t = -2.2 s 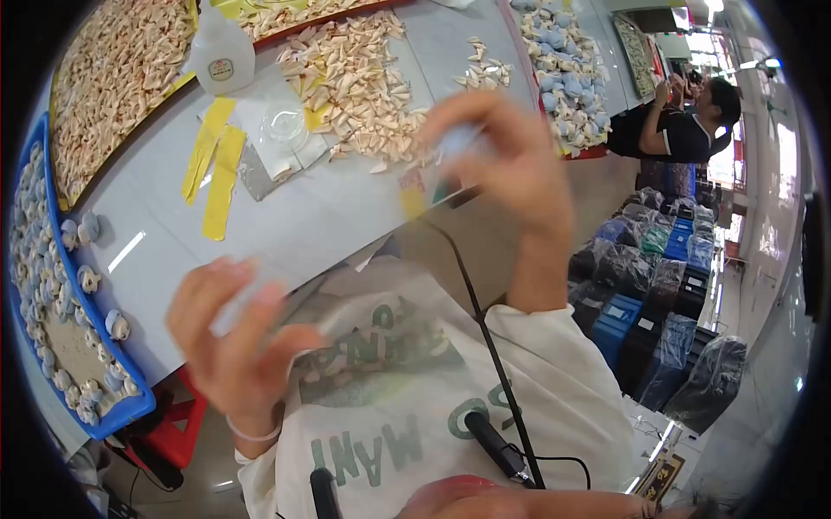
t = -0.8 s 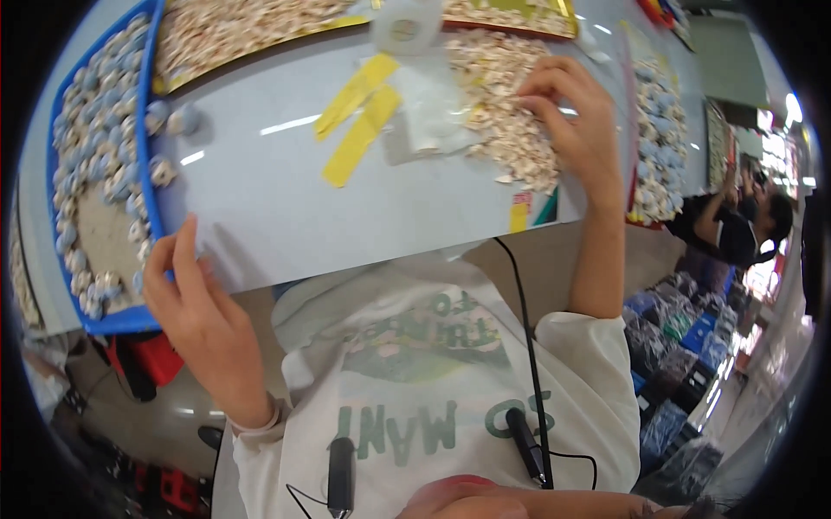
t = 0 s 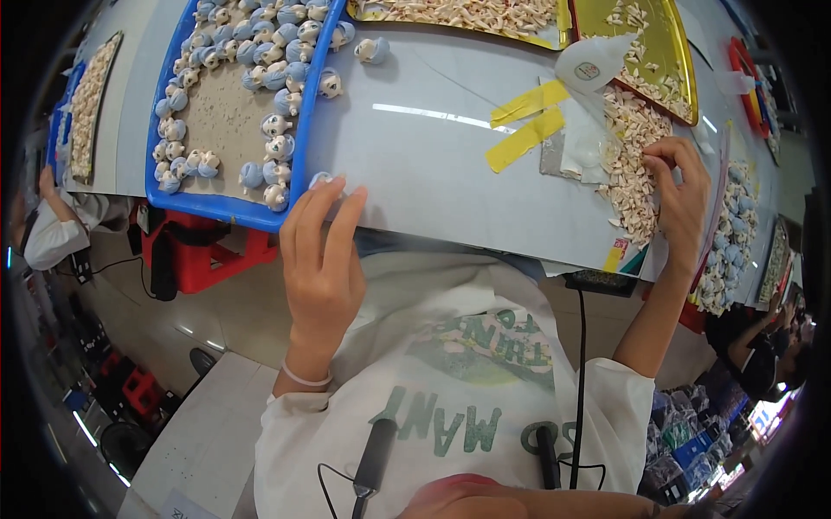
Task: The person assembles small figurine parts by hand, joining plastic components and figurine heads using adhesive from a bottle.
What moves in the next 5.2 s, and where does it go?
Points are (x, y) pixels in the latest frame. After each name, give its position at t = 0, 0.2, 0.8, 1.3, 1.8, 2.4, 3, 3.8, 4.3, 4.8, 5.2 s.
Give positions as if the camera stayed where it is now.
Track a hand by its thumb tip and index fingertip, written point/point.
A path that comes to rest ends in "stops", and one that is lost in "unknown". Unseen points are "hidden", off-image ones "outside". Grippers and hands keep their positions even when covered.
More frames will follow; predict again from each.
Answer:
blue-haired figurine head: (321, 186) (342, 187) (366, 193) (497, 194) (503, 187) (530, 206) (525, 208) (542, 255) (543, 272) (550, 289) (569, 289)
small cream plastic piece: hidden hidden (672, 196) (649, 210) (656, 185) (616, 164) (609, 147) (562, 264) (566, 278) (567, 289) hidden
left hand: (338, 226)/(355, 193) (349, 215)/(364, 189) (393, 188)/(391, 170) (487, 219)/(499, 180) (487, 166)/(510, 163) (523, 224)/(539, 192) (531, 230)/(535, 197) (531, 285)/(541, 220) (537, 316)/(542, 242) (541, 317)/(556, 264) (540, 307)/(568, 302)
right hand: (656, 157)/(657, 151) (665, 153)/(665, 148) (668, 210)/(677, 203) (646, 226)/(654, 212) (657, 193)/(665, 180) (631, 161)/(629, 144) (625, 150)/(623, 134) (553, 274)/(580, 255) (552, 293)/(585, 277) (558, 286)/(589, 276) (575, 316)/(591, 255)

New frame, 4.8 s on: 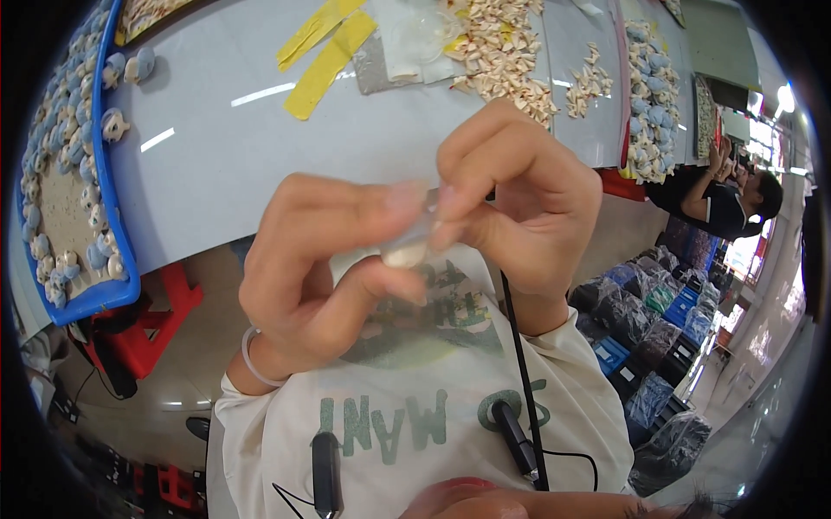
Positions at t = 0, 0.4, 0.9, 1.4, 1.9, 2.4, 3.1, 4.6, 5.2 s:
blue-haired figurine head: (408, 243) (441, 229) (653, 99) hidden hidden hidden hidden hidden hidden
blue-haired figurine head: (139, 65) (139, 65) (139, 65) (178, 83) (233, 111) (318, 125) (329, 127) (365, 150) (404, 220)
small cream plastic piece with red tip: hidden hidden hidden hidden hidden (546, 37) (469, 28) (438, 173) (436, 223)
left hand: (417, 280)/(397, 207) (418, 262)/(439, 252) (235, 179)/(229, 165) (160, 110)/(161, 49) (238, 122)/(220, 91) (321, 153)/(314, 95) (325, 163)/(330, 102) (359, 211)/(351, 117) (417, 269)/(393, 181)
right hand: (422, 233)/(456, 204) (465, 261)/(453, 173) (653, 103)/(651, 86) (670, 102)/(670, 89) (556, 46)/(555, 31) (561, 44)/(557, 35) (488, 39)/(493, 24) (434, 205)/(456, 148) (425, 239)/(462, 199)

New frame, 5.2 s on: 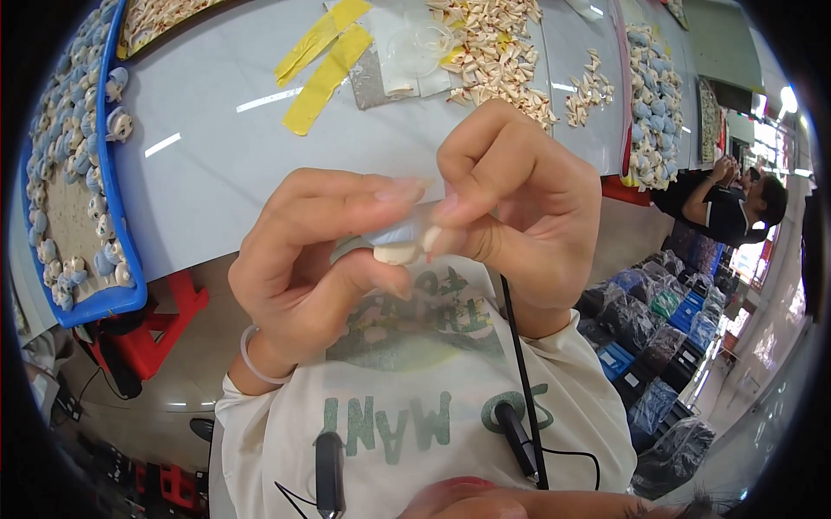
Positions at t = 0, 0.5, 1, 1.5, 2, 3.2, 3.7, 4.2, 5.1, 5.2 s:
blue-haired figurine head: (396, 240) (293, 166) (340, 200) (327, 191) (238, 139) (226, 149) stops
blue-haired figurine head: hidden hidden hidden hidden hidden hidden hidden (356, 233) (366, 222) (372, 200)
small cream plastic piece with red tip: (430, 240) (515, 173) (486, 180) (431, 218) (429, 225) (490, 220) (541, 202) (545, 199) (479, 213) (485, 211)
left hand: (411, 284)/(387, 199) (289, 206)/(270, 127) (362, 251)/(324, 158) (349, 241)/(316, 148) (271, 155)/(250, 116) (74, 166)/(66, 160) (56, 216)/(47, 200) (370, 288)/(352, 189) (378, 267)/(372, 183) (383, 243)/(385, 160)
right hand: (419, 255)/(455, 217) (535, 169)/(516, 167) (505, 175)/(488, 172) (447, 224)/(460, 196) (422, 237)/(449, 211) (476, 225)/(511, 211) (545, 222)/(555, 192) (544, 197)/(558, 180) (476, 220)/(496, 190) (480, 219)/(502, 192)

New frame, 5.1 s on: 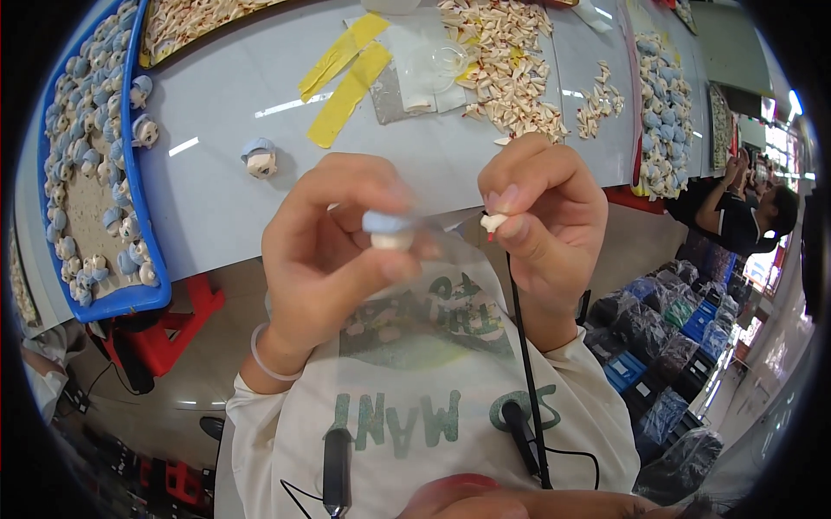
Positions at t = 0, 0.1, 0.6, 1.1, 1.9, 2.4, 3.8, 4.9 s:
blue-haired figurine head: (390, 230) (395, 210) (418, 248) (423, 255) (375, 192) (344, 152) (374, 183) (372, 160)
small cream plastic piece with red tip: (492, 223) (497, 221) (459, 249) (442, 254) (577, 136) hidden hidden hidden
left hand: (400, 271)/(395, 195) (405, 249)/(407, 173) (440, 268)/(425, 196) (439, 269)/(424, 211) (418, 224)/(415, 174) (372, 181)/(332, 131) (390, 220)/(388, 164) (383, 187)/(380, 141)
right hand: (489, 229)/(508, 202) (493, 229)/(513, 203) (463, 254)/(479, 227) (452, 245)/(465, 242) (578, 156)/(582, 139) (605, 136)/(611, 128) (614, 85)/(612, 72) (539, 65)/(543, 58)

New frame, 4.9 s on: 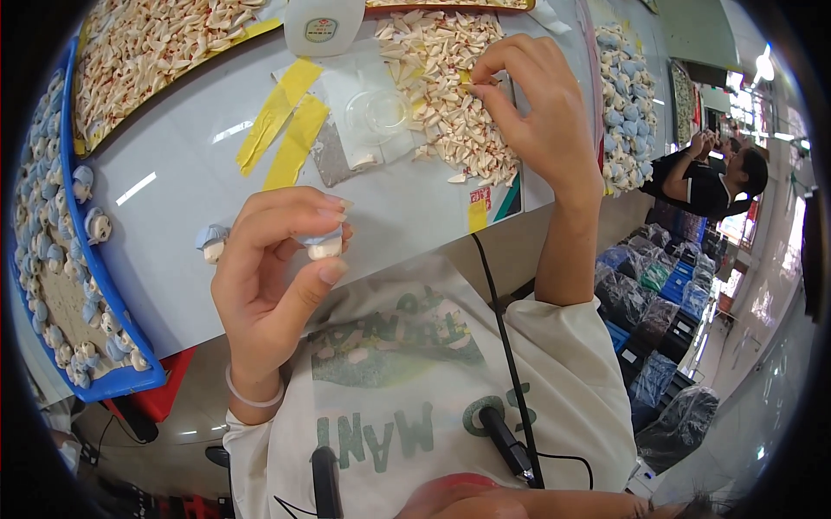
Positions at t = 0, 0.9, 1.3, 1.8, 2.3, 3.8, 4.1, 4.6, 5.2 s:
blue-haired figurine head: (213, 243) (213, 243) (213, 243) (213, 243) (213, 243) (213, 243) (213, 243) (233, 261) (296, 248)
blue-haired figurine head: (322, 240) (330, 250) (330, 252) (307, 255) (367, 287) (414, 281) (630, 143) (641, 136) hidden
small cream plastic piece: (467, 86) (489, 101) (415, 119) (393, 111) (451, 289) hidden hidden hidden hidden
left hand: (338, 264)/(327, 220) (341, 280)/(336, 230) (342, 285)/(333, 220) (335, 300)/(310, 221) (378, 328)/(360, 246) (399, 316)/(372, 276) (209, 277)/(203, 247) (237, 264)/(222, 243) (299, 281)/(273, 226)
right hand: (490, 86)/(495, 79) (497, 100)/(495, 79) (449, 96)/(432, 85) (441, 96)/(419, 84) (457, 271)/(463, 262) (439, 297)/(434, 225) (621, 144)/(625, 131) (627, 132)/(634, 119) (502, 79)/(505, 72)

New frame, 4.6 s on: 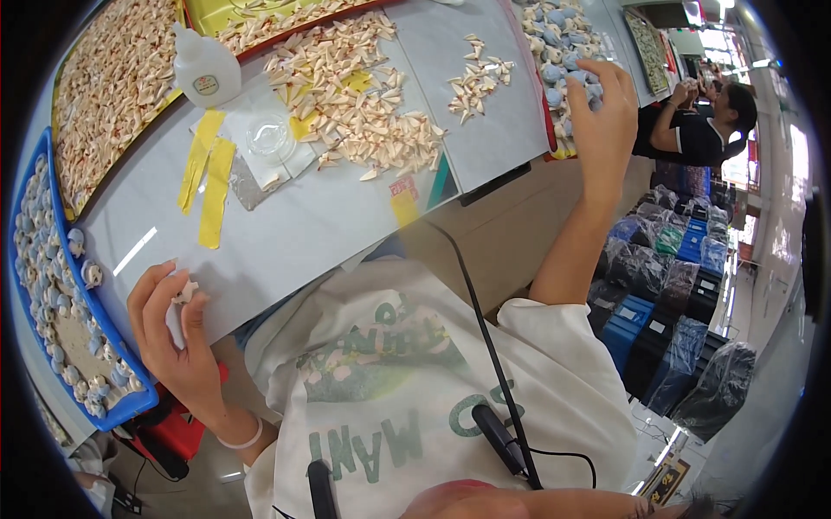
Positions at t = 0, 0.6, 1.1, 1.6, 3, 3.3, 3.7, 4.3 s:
blue-haired figurine head: (184, 289) (208, 269) (193, 274) (193, 279) (241, 323) (255, 339) (268, 345) (263, 327)
small cream plastic piece: hidden (384, 77) (367, 87) (289, 105) (264, 309) (274, 318) (289, 331) (286, 311)
left hand: (195, 293)/(179, 277) (219, 296)/(204, 255) (205, 299)/(198, 249) (204, 318)/(200, 255) (271, 356)/(228, 295) (284, 373)/(241, 308) (291, 387)/(256, 311) (281, 364)/(250, 288)
right hand: (565, 82)/(569, 65) (396, 69)/(399, 61) (370, 92)/(345, 74) (297, 104)/(282, 89) (266, 324)/(269, 296) (278, 341)/(285, 308) (290, 346)/(296, 309) (292, 324)/(294, 289)

